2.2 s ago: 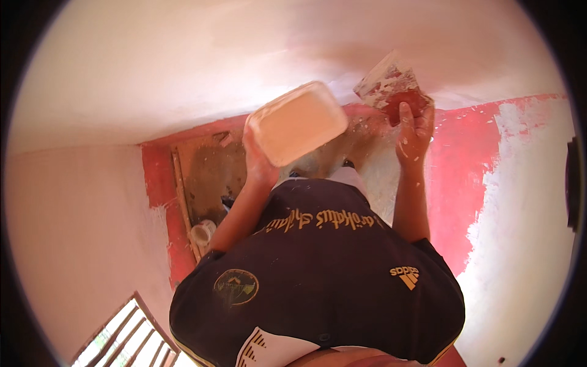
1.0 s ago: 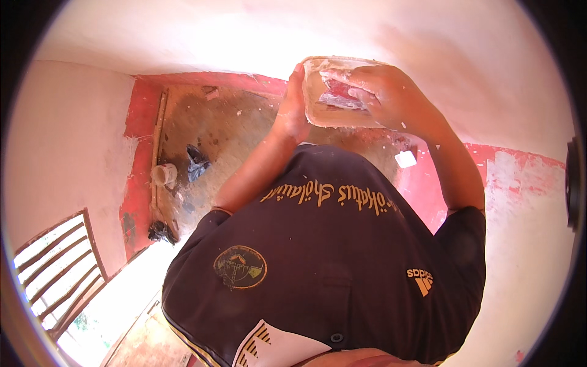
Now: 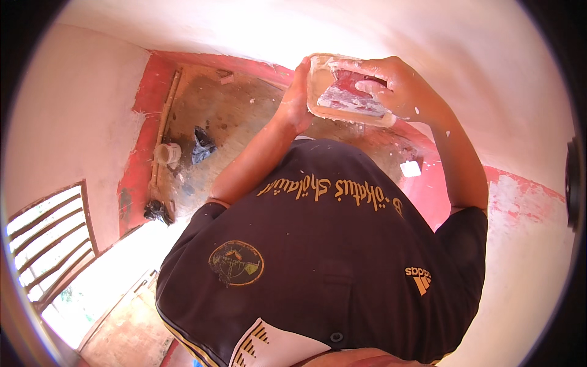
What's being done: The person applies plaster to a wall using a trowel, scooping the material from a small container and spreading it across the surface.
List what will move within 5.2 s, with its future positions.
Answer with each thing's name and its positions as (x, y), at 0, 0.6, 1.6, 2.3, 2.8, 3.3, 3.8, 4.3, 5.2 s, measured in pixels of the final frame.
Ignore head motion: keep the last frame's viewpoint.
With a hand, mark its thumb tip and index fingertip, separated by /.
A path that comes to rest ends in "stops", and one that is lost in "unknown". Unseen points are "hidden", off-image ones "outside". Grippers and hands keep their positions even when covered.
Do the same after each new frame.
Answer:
white plastic plaster tub: (347, 90) (317, 81) (265, 80) (225, 75) (230, 80) (224, 82) (229, 76) (215, 71) (215, 74)
red plaster scraper: (353, 94) (323, 60) (410, 106) (351, 46) (341, 44) (369, 51) (410, 64) (434, 87) (317, 76)
left hand: (306, 58)/(335, 60) (281, 43)/(309, 53) (248, 66)/(256, 59) (194, 62)/(215, 59) (195, 65)/(218, 61) (189, 68)/(212, 64) (193, 61)/(214, 56) (178, 62)/(200, 55) (176, 62)/(199, 54)
right hand: (370, 85)/(341, 67) (334, 48)/(323, 29) (408, 110)/(414, 111) (336, 54)/(353, 53) (328, 53)/(344, 48) (356, 54)/(373, 52) (386, 64)/(402, 64) (418, 90)/(425, 88) (310, 78)/(319, 70)

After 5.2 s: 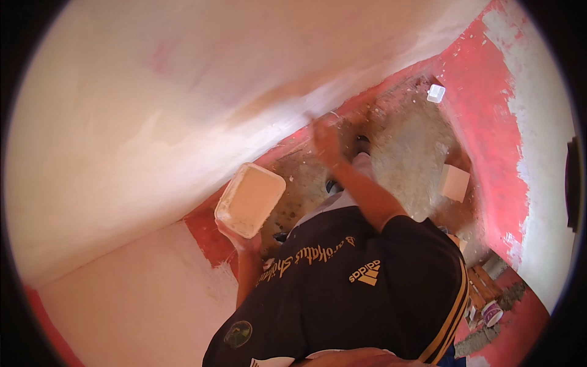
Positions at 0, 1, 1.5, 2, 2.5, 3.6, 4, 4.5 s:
white plastic plaster tub: (250, 200) (252, 209) (257, 193) (297, 161) (333, 163) (382, 142) stops
red plaster scraper: (315, 120) (348, 74) (329, 109) (312, 135) (330, 163) (387, 145) (388, 139) (383, 133)
left hand: (214, 221)/(223, 198) (219, 228)/(228, 206) (222, 215)/(232, 191) (246, 182)/(262, 153) (284, 169)/(304, 143) (331, 141)/(353, 121) (329, 141)/(352, 120) (329, 138)/(353, 125)
right hand: (313, 127)/(311, 115) (334, 89)/(340, 80) (339, 116)/(339, 107) (335, 117)/(314, 93) (350, 140)/(310, 152) (387, 136)/(364, 136) (387, 130)/(362, 127) (378, 122)/(356, 118)

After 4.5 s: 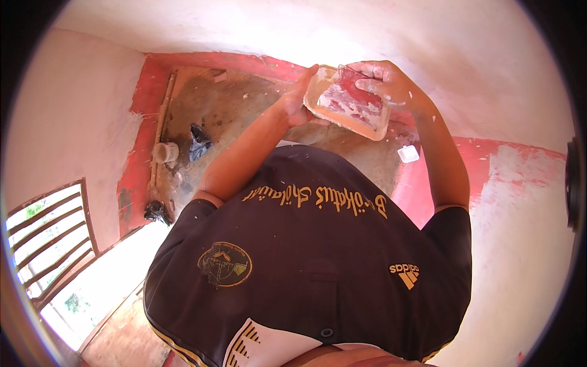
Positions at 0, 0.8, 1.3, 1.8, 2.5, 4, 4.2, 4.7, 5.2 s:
white plastic plaster tub: (346, 105) (329, 99) (304, 85) (278, 66) (205, 62) stops
red plaster scraper: (353, 95) (370, 89) (340, 83) (332, 72) (350, 59) (326, 81) (385, 76) (377, 80) (375, 82)
left hand: (312, 64)/(336, 79) (296, 74)/(323, 82) (273, 61)/(301, 68) (248, 44)/(273, 50) (182, 46)/(200, 45) (186, 42)/(201, 39) (189, 41)/(207, 41) (186, 42)/(207, 44) (203, 64)/(205, 42)
right hand: (357, 83)/(344, 69) (375, 95)/(379, 77) (353, 93)/(353, 85) (334, 82)/(337, 76) (342, 58)/(352, 60) (327, 78)/(329, 80) (370, 78)/(375, 79) (370, 77)/(375, 77) (367, 82)/(366, 83)

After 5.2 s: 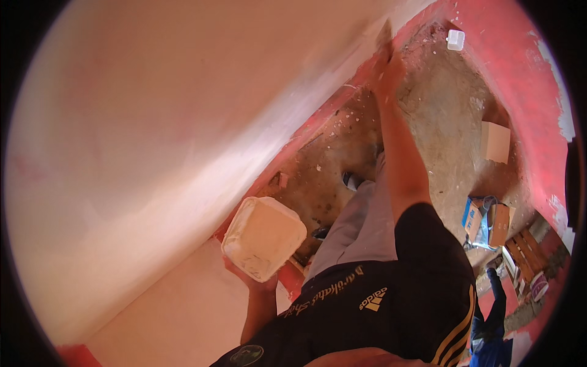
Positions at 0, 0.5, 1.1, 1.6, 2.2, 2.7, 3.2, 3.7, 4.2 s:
red plaster scraper: (384, 39) (378, 41) (372, 32) (366, 39) (347, 63) (357, 61) (367, 50) (392, 48) (366, 79)
left hand: (267, 251)/(239, 228) (262, 256)/(232, 237) (228, 257)/(236, 232) (249, 257)/(227, 233) (248, 249)/(237, 225) (218, 247)/(235, 220) (214, 246)/(231, 217) (227, 242)/(235, 219) (220, 248)/(239, 218)
right hand: (382, 49)/(380, 50) (378, 49)/(377, 51) (370, 40)/(370, 45) (354, 69)/(354, 61) (347, 76)/(347, 70) (350, 74)/(353, 69) (360, 68)/(361, 62) (385, 57)/(391, 51) (364, 76)/(366, 68)

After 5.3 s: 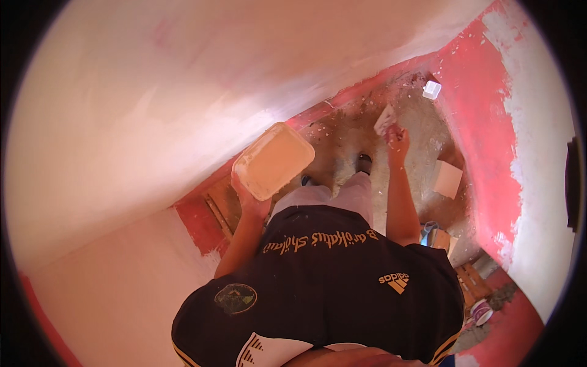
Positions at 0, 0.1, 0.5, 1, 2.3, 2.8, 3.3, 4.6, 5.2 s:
white plastic plaster tub: (273, 161) (279, 161) (288, 170) (246, 199) (231, 213) (232, 209) (230, 205) (222, 204) (213, 213)
red plaster scraper: (387, 123) (376, 126) (356, 128) (337, 103) (290, 117) (285, 118) (286, 116) hidden (252, 154)
left hand: (234, 171)/(248, 153) (239, 171)/(253, 153) (249, 192)/(263, 169) (214, 220)/(226, 200) (201, 222)/(215, 207) (201, 216)/(215, 200) (199, 212)/(214, 196) (199, 204)/(207, 193) (184, 220)/(197, 206)
right hand: (392, 130)/(394, 126) (381, 130)/(384, 125) (366, 132)/(363, 126) (333, 108)/(336, 101) (296, 127)/(296, 125) (284, 132)/(286, 129) (291, 126)/(292, 121) (290, 140)/(289, 131) (264, 159)/(263, 153)

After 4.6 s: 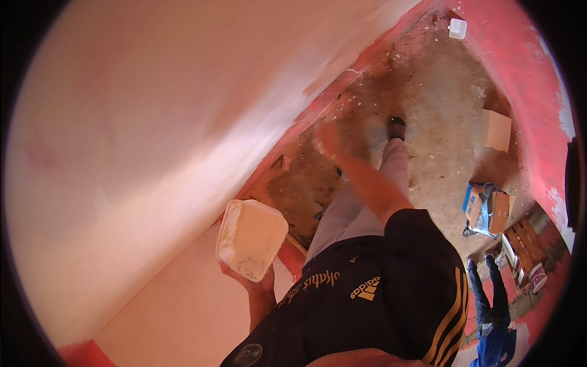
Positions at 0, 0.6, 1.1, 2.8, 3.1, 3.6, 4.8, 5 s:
white plastic plaster tub: (251, 239) (247, 243) (243, 243) (316, 188) (315, 184) (322, 180) (328, 174) (331, 167)
red plaster scraper: hidden (278, 151) (340, 108) (290, 220) (309, 225) (328, 224) (351, 145) (353, 143)
left hand: (224, 249)/(230, 231) (217, 259)/(228, 238) (223, 261)/(223, 238) (261, 212)/(273, 173) (266, 212)/(277, 176) (268, 209)/(282, 168) (277, 196)/(292, 161) (276, 187)/(292, 152)
right hand: (317, 125)/(313, 115) (294, 155)/(290, 148) (352, 117)/(351, 113) (314, 212)/(289, 220) (341, 218)/(307, 229) (333, 225)/(319, 218) (362, 125)/(350, 110) (370, 129)/(359, 114)

